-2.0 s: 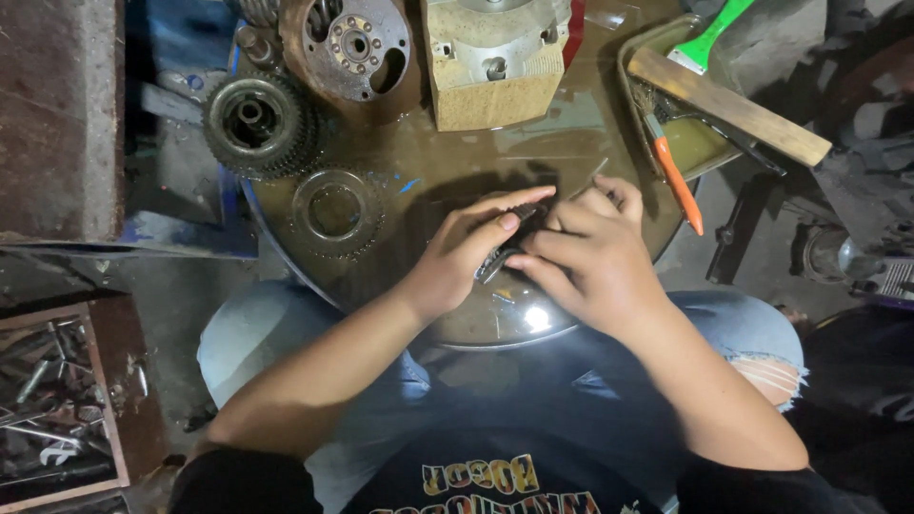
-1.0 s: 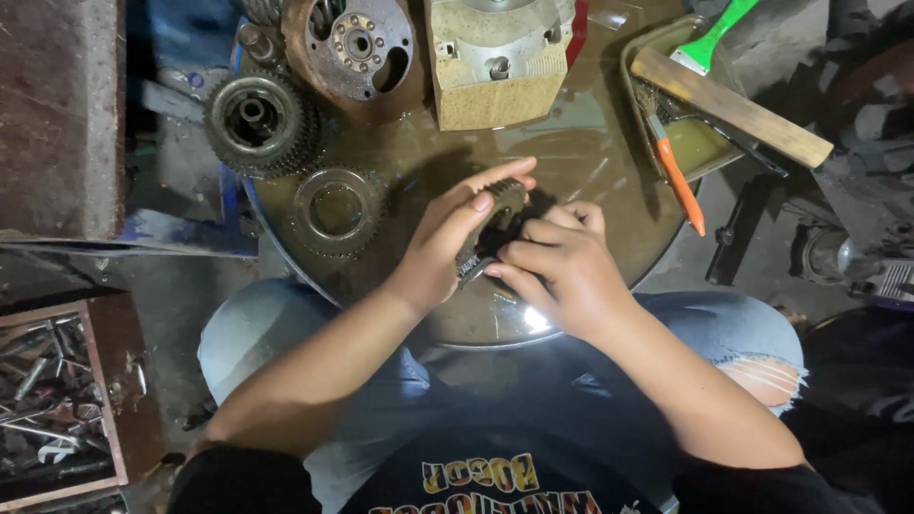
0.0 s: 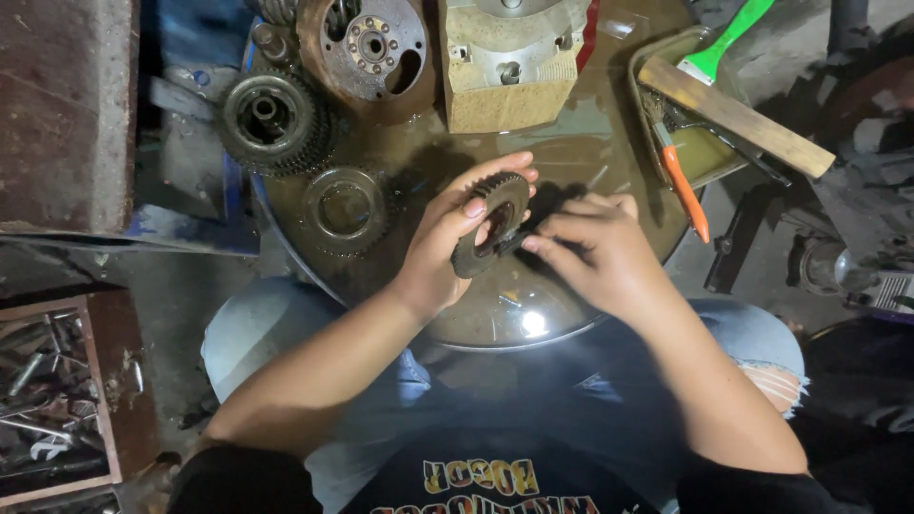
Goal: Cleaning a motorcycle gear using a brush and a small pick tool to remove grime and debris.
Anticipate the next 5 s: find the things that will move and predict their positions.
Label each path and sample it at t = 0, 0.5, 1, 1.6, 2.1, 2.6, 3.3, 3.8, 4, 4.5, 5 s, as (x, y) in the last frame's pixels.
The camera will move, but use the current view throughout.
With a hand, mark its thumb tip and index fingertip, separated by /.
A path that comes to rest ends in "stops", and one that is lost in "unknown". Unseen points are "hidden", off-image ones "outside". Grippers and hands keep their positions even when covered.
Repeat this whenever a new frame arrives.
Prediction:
small dark scrub brush: (520, 237) (531, 230) (529, 237) (546, 211) (543, 218) (529, 232) (535, 215) (516, 234) (530, 218) (524, 229) (536, 213)
left hand: (484, 207)/(524, 159) (492, 209)/(529, 167) (491, 211)/(530, 176) (495, 210)/(535, 171) (488, 209)/(530, 167) (477, 203)/(523, 158) (479, 210)/(521, 166) (501, 218)/(532, 171) (497, 212)/(531, 169) (492, 215)/(527, 176) (488, 208)/(527, 168)
right hand: (530, 247)/(540, 250) (541, 239)/(553, 240) (540, 245)/(554, 247) (558, 221)/(570, 219) (555, 228)/(566, 223) (536, 241)/(552, 246) (543, 227)/(555, 230) (530, 241)/(542, 242) (542, 229)/(556, 228) (535, 238)/(548, 240) (542, 226)/(557, 226)

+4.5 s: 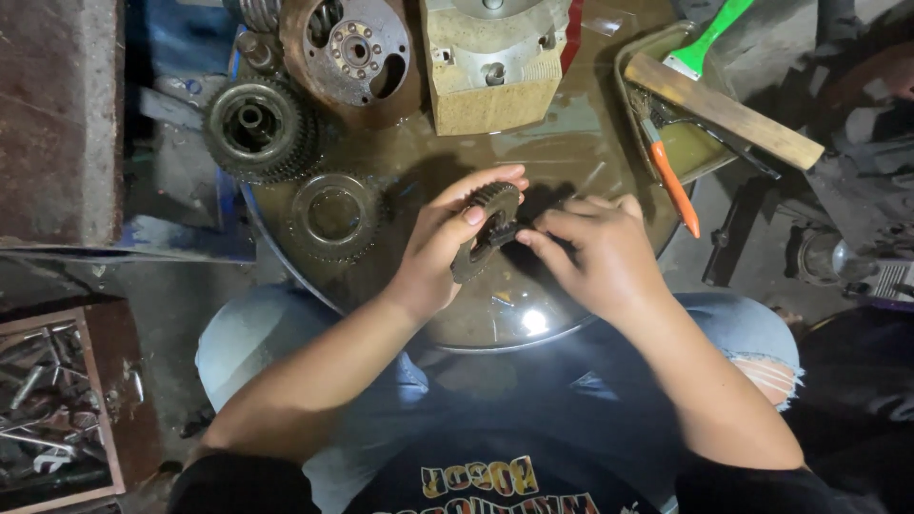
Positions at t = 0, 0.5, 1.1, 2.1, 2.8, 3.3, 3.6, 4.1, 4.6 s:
toothed steel ring gear: (486, 231) (486, 233) (486, 234) (454, 210) (451, 208) (449, 209) (451, 209) (438, 207) (447, 212)
small dark scrub brush: (514, 230) (526, 214) (523, 214) (492, 245) (488, 247) (475, 264) (506, 222) (537, 194) (523, 242)
left hand: (479, 217)/(515, 178) (475, 211)/(514, 170) (474, 214)/(514, 175) (411, 179)/(466, 140) (407, 178)/(463, 135) (403, 177)/(461, 134) (409, 178)/(466, 133) (384, 175)/(448, 129) (396, 190)/(466, 138)
right hand: (526, 238)/(539, 240) (532, 227)/(547, 226) (533, 225)/(544, 224) (498, 249)/(508, 256) (495, 258)/(504, 254) (480, 276)/(490, 271) (510, 238)/(528, 244) (546, 206)/(550, 224) (531, 250)/(505, 239)

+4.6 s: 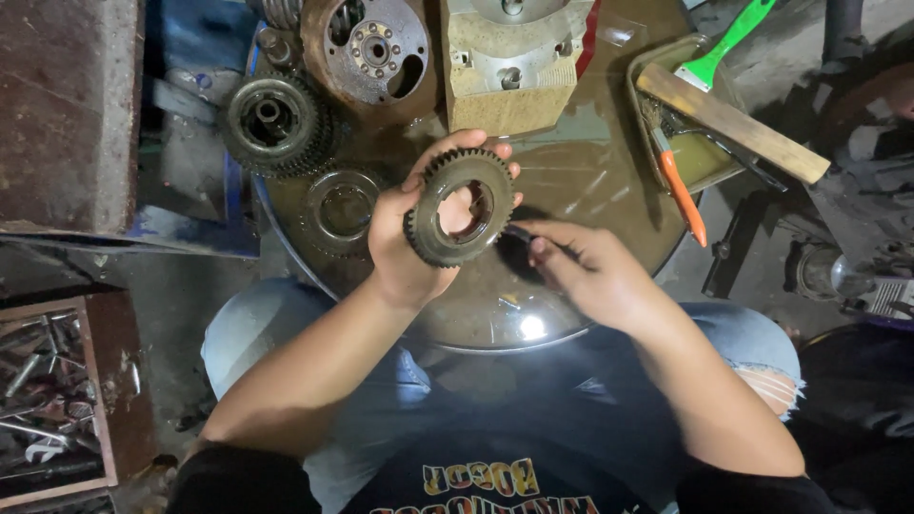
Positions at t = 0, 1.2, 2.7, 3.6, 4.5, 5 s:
toothed steel ring gear: (460, 207) (457, 198) (500, 231) (498, 232) (500, 232) (485, 221)
small dark scrub brush: (531, 240) (483, 252) (503, 248) (501, 258) (500, 258) (492, 252)
left hand: (410, 183)/(482, 134) (412, 166)/(468, 122) (483, 191)/(533, 156) (479, 196)/(528, 158) (483, 197)/(532, 162) (462, 183)/(515, 145)
right hand: (540, 249)/(514, 237) (497, 263)/(492, 252) (509, 254)/(513, 250) (503, 266)/(503, 255) (504, 270)/(503, 261) (500, 266)/(498, 251)

